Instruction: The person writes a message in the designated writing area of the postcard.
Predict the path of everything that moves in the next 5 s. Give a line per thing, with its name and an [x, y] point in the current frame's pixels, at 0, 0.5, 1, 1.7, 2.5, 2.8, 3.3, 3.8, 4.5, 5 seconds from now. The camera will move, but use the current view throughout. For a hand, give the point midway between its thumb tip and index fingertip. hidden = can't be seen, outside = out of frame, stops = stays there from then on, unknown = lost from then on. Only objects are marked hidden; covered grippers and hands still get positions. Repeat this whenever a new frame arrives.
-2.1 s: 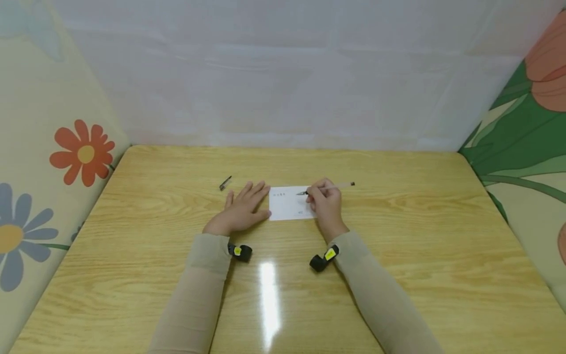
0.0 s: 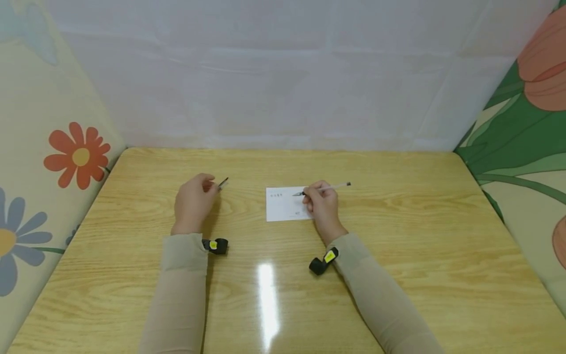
clear pen cap with black clip: [222, 184] [222, 184] [222, 184] [226, 185] [241, 181] [250, 184] [265, 190] [275, 195] [280, 199] [282, 198]
left hand: [199, 181] [200, 186] [202, 188] [204, 189] [218, 185] [228, 189] [241, 194] [250, 197] [255, 202] [257, 200]

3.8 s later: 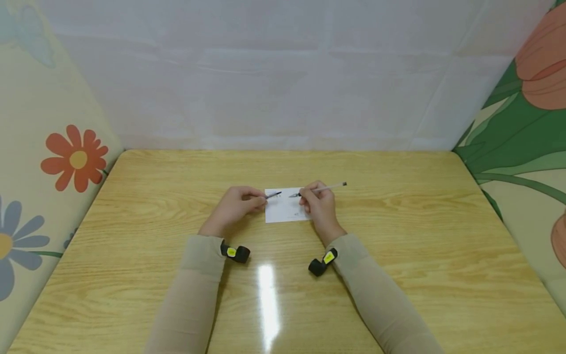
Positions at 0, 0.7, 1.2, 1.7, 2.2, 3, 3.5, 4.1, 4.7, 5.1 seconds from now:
clear pen with black grip: [318, 190] [314, 191] [310, 193] [310, 192] [310, 191] [312, 190] [312, 191] [299, 188] [285, 192] [287, 197]
clear pen cap with black clip: [272, 196] [278, 200] [280, 199] [282, 199] [284, 197] [286, 193] [286, 193] [273, 186] [261, 181] [265, 181]
left hand: [248, 198] [254, 203] [256, 202] [258, 201] [261, 200] [262, 196] [263, 195] [249, 188] [239, 177] [242, 177]

